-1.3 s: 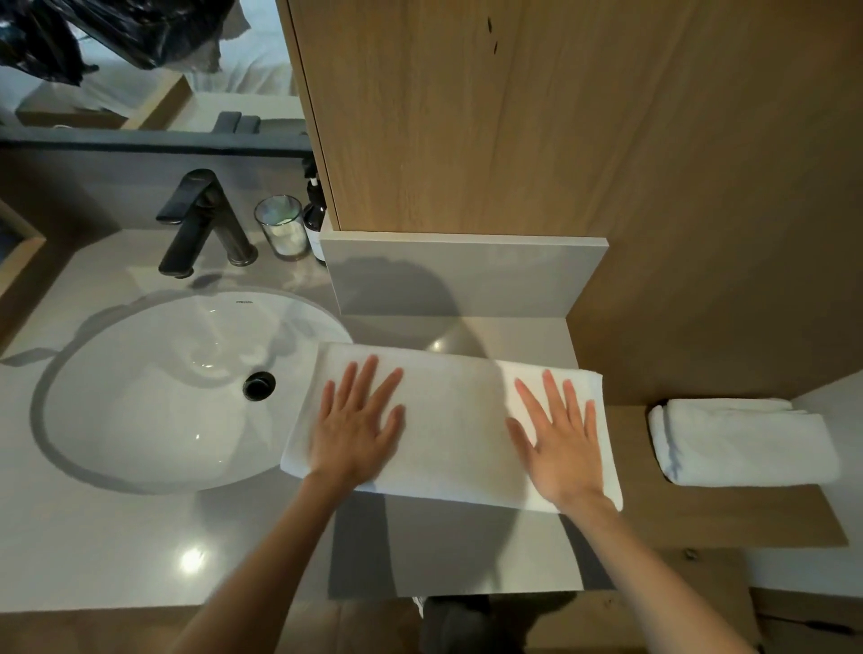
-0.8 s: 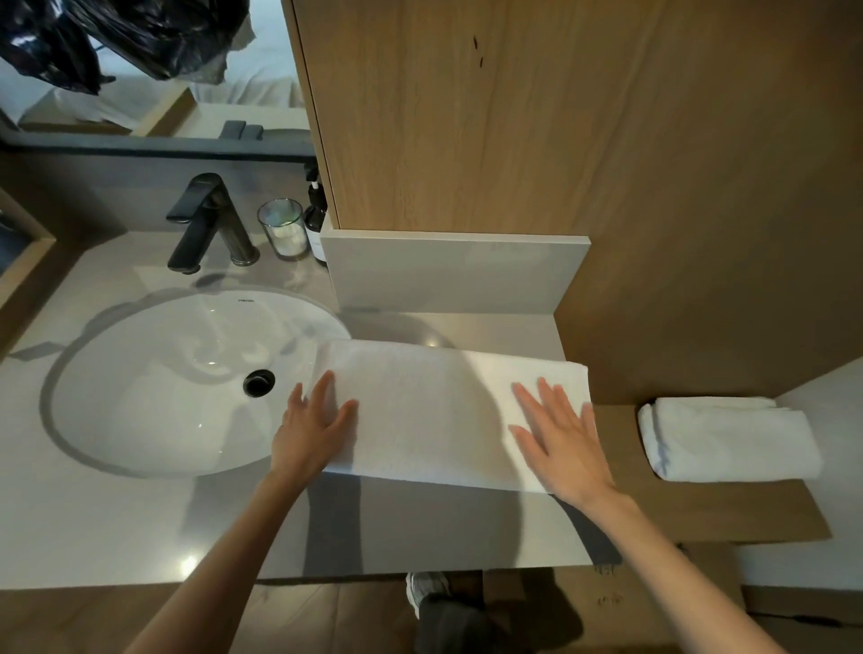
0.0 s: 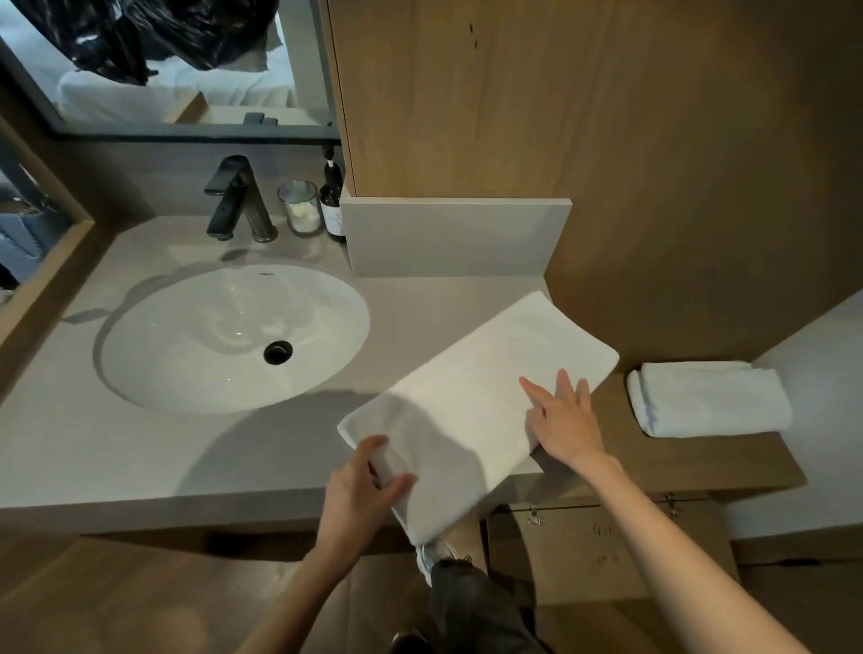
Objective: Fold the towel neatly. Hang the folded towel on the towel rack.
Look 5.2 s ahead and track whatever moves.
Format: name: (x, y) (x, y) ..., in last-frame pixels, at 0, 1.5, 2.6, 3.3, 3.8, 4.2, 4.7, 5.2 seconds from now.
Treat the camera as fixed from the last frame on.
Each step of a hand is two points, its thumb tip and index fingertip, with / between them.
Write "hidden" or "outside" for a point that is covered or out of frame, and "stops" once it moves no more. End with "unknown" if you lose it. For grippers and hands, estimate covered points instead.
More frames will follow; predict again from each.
white hand towel: (475, 407) (506, 431) hidden hidden hidden hidden hidden hidden
left hand: (413, 475)/(388, 439) (484, 364)/(483, 354) unknown
right hand: (534, 402)/(524, 374) (578, 396)/(598, 378) unknown

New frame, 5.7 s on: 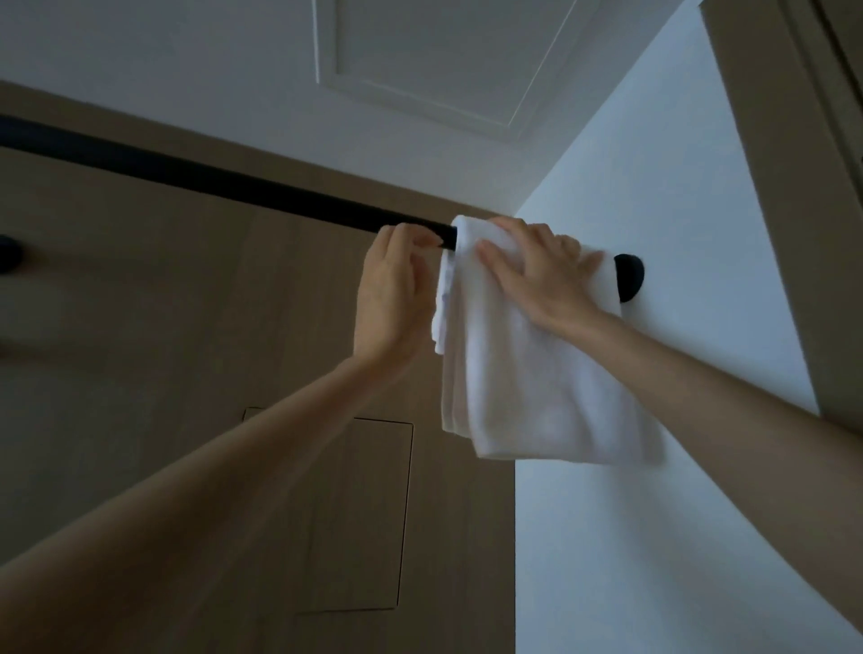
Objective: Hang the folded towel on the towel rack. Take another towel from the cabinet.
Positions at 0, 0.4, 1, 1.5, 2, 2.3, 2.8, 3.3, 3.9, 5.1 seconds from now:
white hand towel: (533, 337) (527, 330) (499, 327) (493, 316) (549, 315) (545, 313) (214, 446) (214, 446) hidden hidden
left hand: (415, 257)/(432, 243) (477, 303)/(470, 292) (464, 328)/(470, 310) (446, 286)/(484, 316) (525, 348)/(520, 319) (483, 333)/(480, 314) (315, 455)/(338, 368) outside unknown
right hand: (485, 240)/(489, 223) (491, 224)/(492, 222) (450, 280)/(454, 216) (471, 259)/(473, 218) (528, 283)/(539, 240) (542, 285)/(548, 248) (476, 442)/(473, 373) outside unknown

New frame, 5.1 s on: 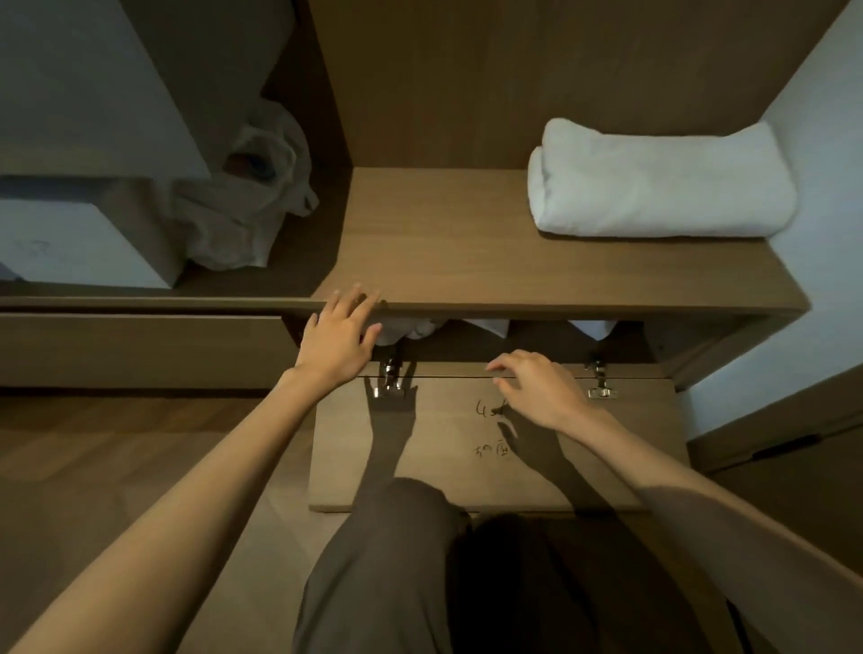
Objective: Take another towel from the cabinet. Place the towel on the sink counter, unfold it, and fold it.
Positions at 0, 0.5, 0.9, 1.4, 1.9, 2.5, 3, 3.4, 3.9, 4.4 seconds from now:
white hand towel: (488, 326) (488, 326) (488, 326) (488, 326) (488, 326) (491, 322) (457, 332) (455, 352) (520, 366) hidden
crumpled white towel: hidden (420, 334) (420, 334) (414, 335) (406, 358) (417, 365) (421, 373) hidden hidden hidden
left hand: (379, 326)/(377, 286) (376, 354)/(377, 315) (378, 397)/(373, 373) (384, 402)/(374, 376) (389, 378)/(376, 361) (425, 382)/(420, 353) (427, 387)/(427, 354) (440, 405)/(435, 382) (441, 283)/(459, 311) unknown
right hand: (493, 379)/(483, 364) (451, 372)/(443, 360) (424, 340)/(427, 330) (406, 319)/(424, 322) (428, 358)/(434, 357) (444, 338)/(451, 310) (460, 343)/(459, 335) (513, 336)/(509, 330) (526, 246)/(514, 260) unknown

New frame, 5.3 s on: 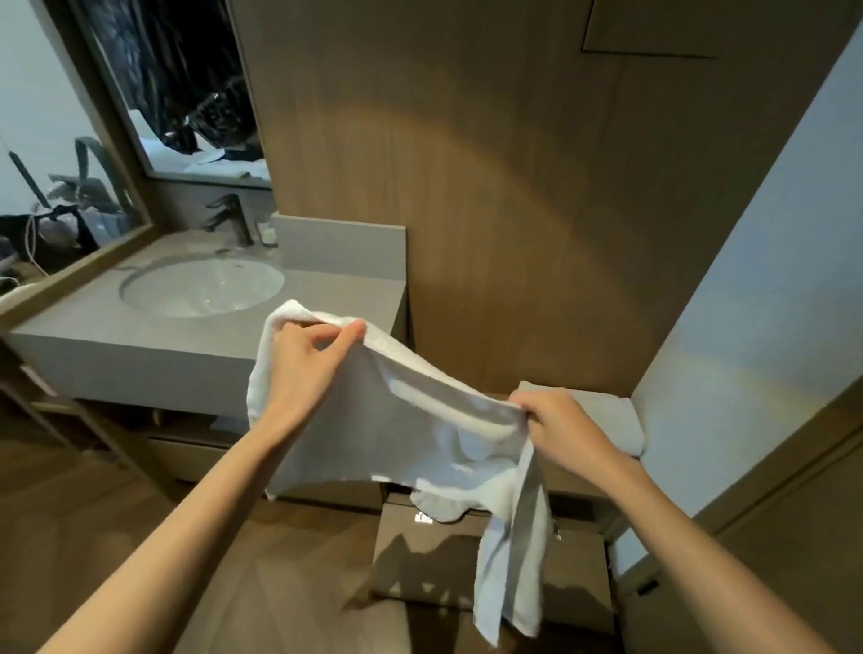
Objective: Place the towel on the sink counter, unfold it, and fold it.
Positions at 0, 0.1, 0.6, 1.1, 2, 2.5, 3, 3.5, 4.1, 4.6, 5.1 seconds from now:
white hand towel: (425, 438) (394, 421) (228, 389) (202, 400) (314, 309) (278, 304) (289, 306) (285, 275) (287, 266) (294, 251) (299, 293)
left hand: (363, 326)/(349, 376) (320, 319)/(304, 364) (276, 317)/(273, 333) (275, 360)/(289, 361) (274, 312)/(271, 327) (257, 257)/(258, 245) (239, 253)/(244, 255) (252, 209)/(260, 207) (262, 205)/(269, 208) (263, 186)/(269, 183) (256, 280)/(268, 270)
right hand: (531, 417)/(513, 432) (501, 403)/(479, 406) (318, 350)/(308, 329) (267, 319)/(270, 313) (375, 257)/(364, 241) (359, 272)/(370, 270) (369, 256)/(376, 262) (388, 216)/(387, 220) (381, 214)/(378, 215) (391, 198)/(385, 194) (394, 286)/(385, 285)

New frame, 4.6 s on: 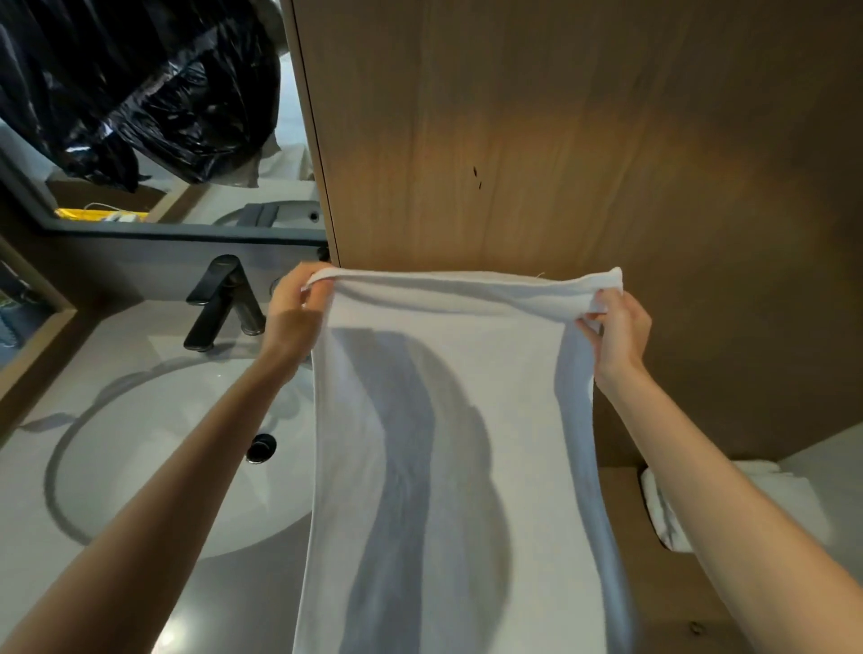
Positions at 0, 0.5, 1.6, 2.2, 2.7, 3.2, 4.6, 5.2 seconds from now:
white hand towel: (458, 472) (468, 543) (458, 523) (458, 519) (466, 494) (478, 575) (465, 529) (459, 568)
left hand: (325, 280)/(340, 276) (341, 476)/(370, 465) (394, 465)/(394, 436) (377, 449)/(376, 422) (354, 322)/(351, 321) (344, 475)/(361, 469) (337, 518)/(356, 507) (327, 625)/(344, 615)
right hand: (596, 294)/(591, 292) (585, 440)/(581, 449) (510, 452)/(499, 429) (535, 399)/(525, 399) (564, 306)/(549, 303) (612, 449)/(595, 450) (593, 516)/(567, 513) (614, 622)/(589, 620)

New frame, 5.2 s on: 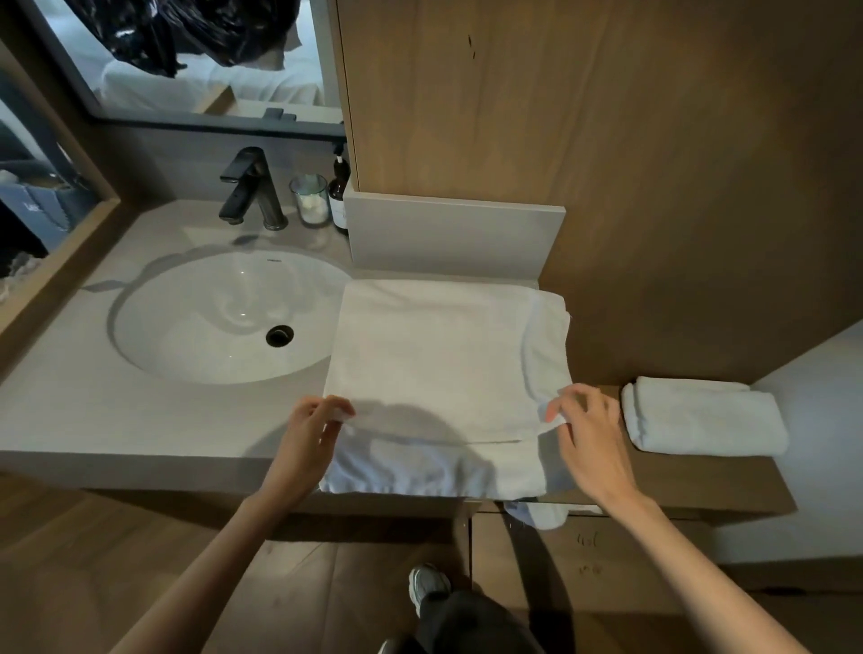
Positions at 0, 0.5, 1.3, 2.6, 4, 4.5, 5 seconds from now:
white hand towel: (445, 384) (451, 388) (462, 379) (475, 400) outside outside (466, 493)
left hand: (339, 423)/(353, 414) (334, 490)/(304, 474) (344, 413)/(338, 404) (435, 368)/(449, 359) (378, 603)/(379, 622) outside (314, 408)/(293, 410)
right hand: (566, 427)/(546, 421) (393, 446)/(374, 424) (386, 387)/(378, 374) (484, 355)/(480, 348) outside (793, 574)/(771, 574) (647, 403)/(642, 399)

